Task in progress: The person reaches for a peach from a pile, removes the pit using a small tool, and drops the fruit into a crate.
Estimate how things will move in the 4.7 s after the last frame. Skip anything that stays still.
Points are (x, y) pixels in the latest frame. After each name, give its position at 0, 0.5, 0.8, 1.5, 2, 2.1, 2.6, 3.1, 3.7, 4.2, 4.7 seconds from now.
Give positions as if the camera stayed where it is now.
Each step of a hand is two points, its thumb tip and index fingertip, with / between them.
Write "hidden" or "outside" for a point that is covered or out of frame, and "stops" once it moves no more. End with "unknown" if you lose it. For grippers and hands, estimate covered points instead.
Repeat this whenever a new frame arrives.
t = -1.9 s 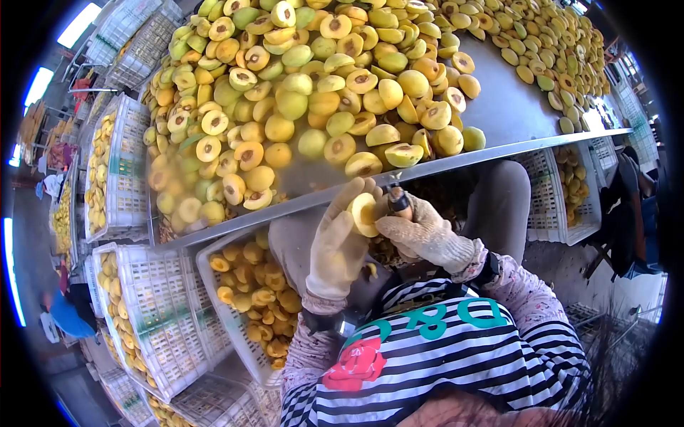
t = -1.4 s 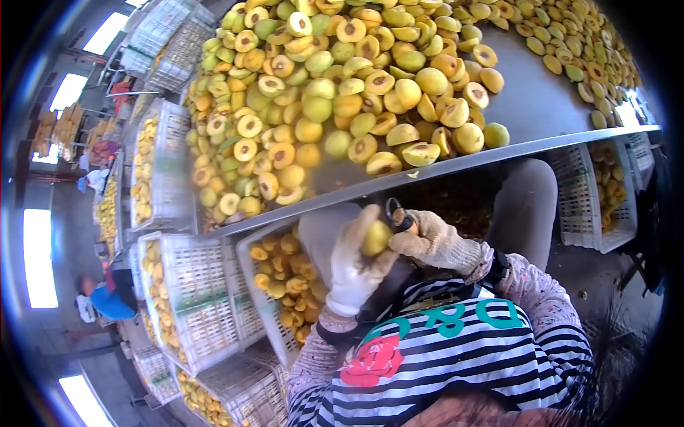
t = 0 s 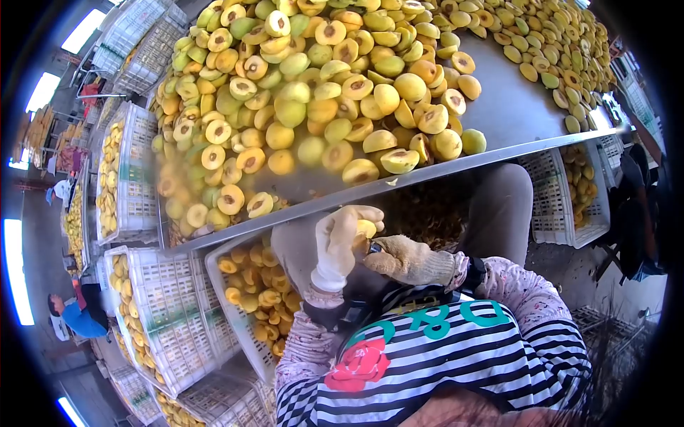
small loop-bladed pitting tool: (373, 247) (395, 223) (399, 212) (411, 205) (394, 211) (384, 228) (382, 240) (393, 236) (381, 241) (375, 221) (401, 225)
yellow peach half: (363, 230) (357, 212) hidden hidden hidden hidden hidden hidden hidden hidden hidden
yellow peach half: (260, 205) (260, 205) (262, 204) (381, 201) (358, 219) (356, 220) (365, 223) (377, 219) (374, 224) (320, 242) hidden
left hand: (352, 213)/(375, 217) (348, 178)/(371, 190) (262, 202)/(248, 199) (390, 214)/(366, 171) (334, 208)/(351, 190) (327, 207)/(354, 192) (341, 203)/(367, 197) (362, 196)/(378, 185) (376, 201)/(391, 200) (293, 216)/(316, 200) (296, 163)/(277, 148)
right hand: (363, 260)/(370, 264) (408, 228)/(412, 262) (401, 219)/(405, 246) (395, 221)/(406, 239) (383, 223)/(382, 231) (375, 241)/(378, 242) (372, 255)/(371, 250) (383, 254)/(377, 244) (371, 253)/(379, 274) (385, 225)/(391, 257) (404, 243)/(402, 229)

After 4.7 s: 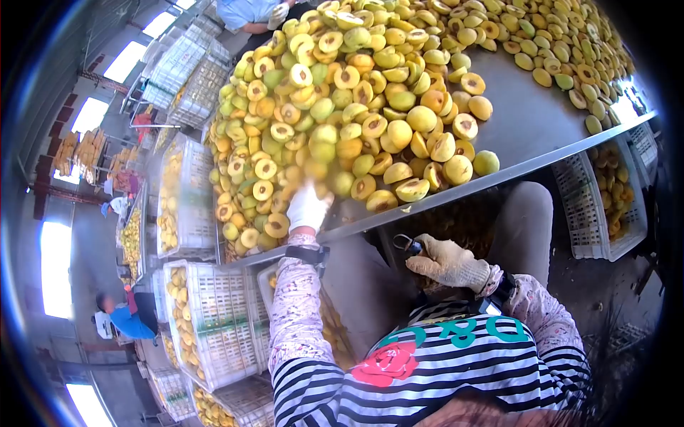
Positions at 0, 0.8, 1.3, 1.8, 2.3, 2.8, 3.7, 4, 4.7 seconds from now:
small loop-bladed pitting tool: (411, 247) (385, 259) (380, 260) (395, 248) (394, 255) (386, 250) (395, 251) (386, 256) (406, 232)
yellow peach half: (321, 188) (368, 247) (361, 247) (381, 240) (373, 244) (364, 242) (382, 235) (385, 238) hidden
left hand: (329, 195)/(313, 182) (342, 239)/(371, 228) (342, 237)/(356, 228) (370, 235)/(378, 215) (352, 225)/(369, 212) (341, 229)/(349, 210) (378, 210)/(393, 204) (381, 218)/(399, 213) (296, 247)/(295, 244)
right hand: (410, 262)/(416, 251) (375, 271)/(381, 254) (366, 274)/(374, 260) (388, 259)/(390, 255) (388, 266)/(395, 277) (375, 262)/(383, 266) (384, 264)/(389, 268) (389, 258)/(397, 281) (408, 241)/(414, 264)

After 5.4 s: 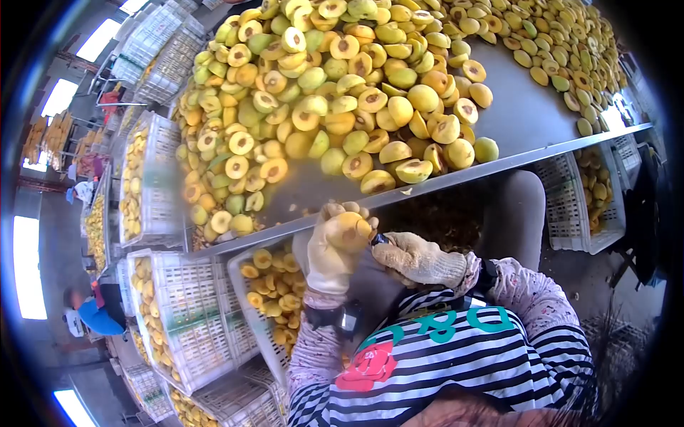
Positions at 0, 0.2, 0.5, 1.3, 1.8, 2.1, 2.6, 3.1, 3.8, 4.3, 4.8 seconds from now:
small loop-bladed pitting tool: (376, 239) (390, 235) (386, 238) (405, 240) (389, 250) (382, 259) (408, 216) (430, 211) (379, 235) (380, 235) (397, 240)
yellow peach half: (349, 230) (360, 227) (365, 225) (405, 219) (388, 234) (387, 236) hidden hidden hidden hidden hidden
greenish-yellow peach half: (332, 161) (332, 161) (332, 161) (332, 161) (332, 161) (332, 161) (332, 161) (320, 168) (365, 216) (357, 222) (383, 226)
left hand: (335, 220)/(339, 211) (336, 210)/(345, 207) (340, 206)/(359, 201) (395, 201)/(412, 203) (395, 217)/(415, 219) (379, 203)/(408, 205) (298, 238)/(301, 232) (330, 178)/(321, 162) (339, 200)/(357, 194) (318, 202)/(356, 197) (375, 209)/(387, 202)
right hand: (376, 252)/(380, 267) (382, 249)/(386, 253) (374, 250)/(379, 248) (396, 253)/(389, 254) (382, 260)/(398, 276) (396, 257)/(410, 286) (407, 227)/(411, 250) (427, 224)/(433, 247) (368, 247)/(375, 267) (370, 252)/(380, 249) (393, 253)/(402, 242)

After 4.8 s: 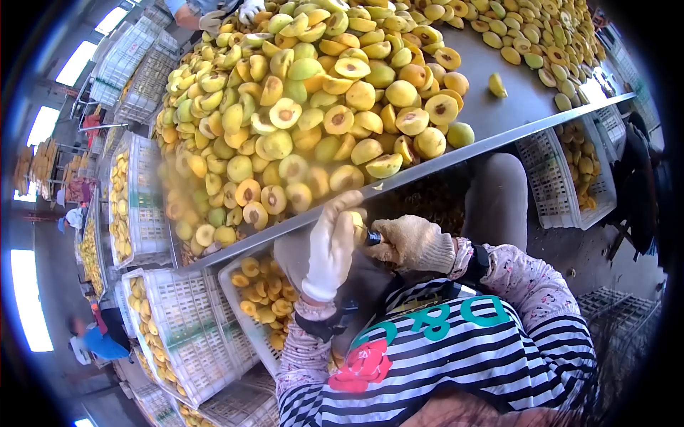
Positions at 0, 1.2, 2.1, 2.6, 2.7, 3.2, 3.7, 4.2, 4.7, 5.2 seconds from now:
small loop-bladed pitting tool: (372, 237) (370, 245) (367, 235) (388, 215) (387, 209) (394, 212) (362, 243) (352, 234) (366, 234) (370, 238)
greenish-yellow peach half: (355, 224) (355, 225) (360, 215) (336, 231) (303, 257) hidden hidden hidden hidden hidden
yellow peach half: (298, 196) (298, 196) (298, 196) (298, 196) (298, 196) (301, 195) (316, 212) (331, 223) (352, 214) (355, 220)
left hand: (343, 208)/(356, 200) (341, 208)/(362, 191) (355, 194)/(380, 184) (307, 207)/(323, 191) (283, 240)/(292, 221) (301, 202)/(296, 176) (304, 213)/(301, 196) (300, 211)/(320, 200) (329, 194)/(347, 185) (332, 198)/(346, 179)
right hand: (368, 250)/(377, 238) (363, 263)/(372, 269) (365, 243)/(386, 265) (395, 223)/(407, 254) (387, 219)/(394, 242) (390, 222)/(396, 239) (359, 260)/(364, 256) (341, 251)/(348, 250) (355, 250)/(351, 246) (359, 255)/(360, 248)

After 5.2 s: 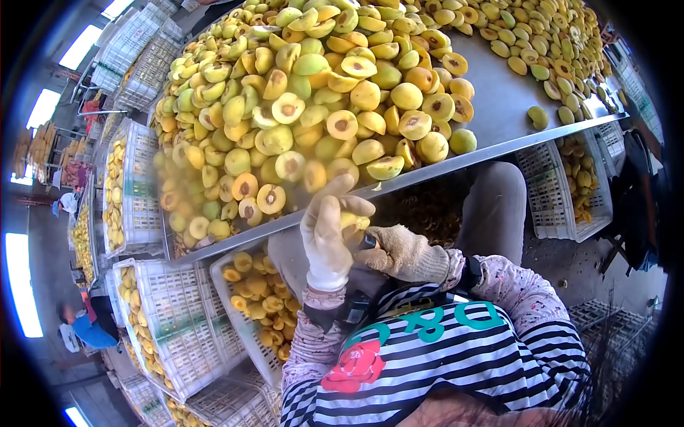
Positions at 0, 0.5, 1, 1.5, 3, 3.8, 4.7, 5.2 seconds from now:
small loop-bladed pitting tool: (368, 240) (387, 241) (388, 208) (363, 220) (387, 234) (366, 254) (363, 226) (390, 223)
yellow peach half: (354, 222) (383, 217) (269, 263) hidden hidden hidden hidden hidden
yellow peach half: (270, 199) (270, 199) (270, 199) (293, 210) (369, 216) (351, 224) hidden hidden
yellow peach half: (250, 210) (250, 210) (250, 210) (250, 210) (250, 210) (250, 210) (280, 207) (373, 211)
left hand: (332, 198)/(347, 179) (365, 185)/(388, 171) (255, 223)/(250, 215) (302, 210)/(288, 194) (351, 192)/(377, 192) (320, 195)/(342, 199) (286, 203)/(270, 190) (337, 188)/(363, 188)
right hand: (356, 257)/(357, 250) (396, 233)/(411, 269) (393, 213)/(395, 245) (356, 241)/(371, 248) (377, 251)/(380, 262) (382, 249)/(393, 284) (367, 248)/(368, 255) (381, 237)/(379, 242)

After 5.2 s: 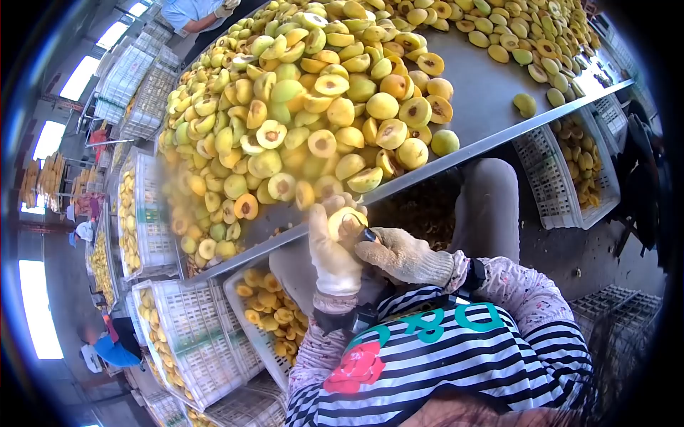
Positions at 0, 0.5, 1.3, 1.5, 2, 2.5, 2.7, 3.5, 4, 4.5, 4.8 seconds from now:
small loop-bladed pitting tool: (367, 234) (364, 226) (358, 246) (358, 248) (360, 253) (352, 256) (354, 261) (363, 235) (365, 233) (349, 249) (342, 250)
yellow peach half: (346, 225) (342, 220) (331, 242) (333, 243) (340, 241) (340, 242) (338, 245) hidden hidden hidden hidden
orange-yellow peach half: (246, 206) (246, 206) (246, 206) (246, 206) (246, 206) (246, 206) (246, 206) (246, 206) (253, 208) (323, 245) (320, 242)
left hand: (311, 207)/(336, 204) (318, 220)/(333, 193) (298, 225)/(333, 218) (305, 222)/(335, 219) (325, 220)/(345, 208) (320, 228)/(334, 213) (329, 220)/(343, 203) (244, 259)/(242, 250) (252, 210)/(240, 202) (309, 239)/(315, 231) (296, 232)/(316, 221)
right hand: (356, 249)/(361, 252) (356, 244)/(360, 258) (352, 265)/(349, 253) (350, 265)/(353, 255) (353, 270)/(355, 280) (353, 263)/(367, 287) (349, 271)/(366, 285) (356, 245)/(357, 231) (357, 260)/(358, 252) (348, 262)/(359, 277) (333, 260)/(343, 274)

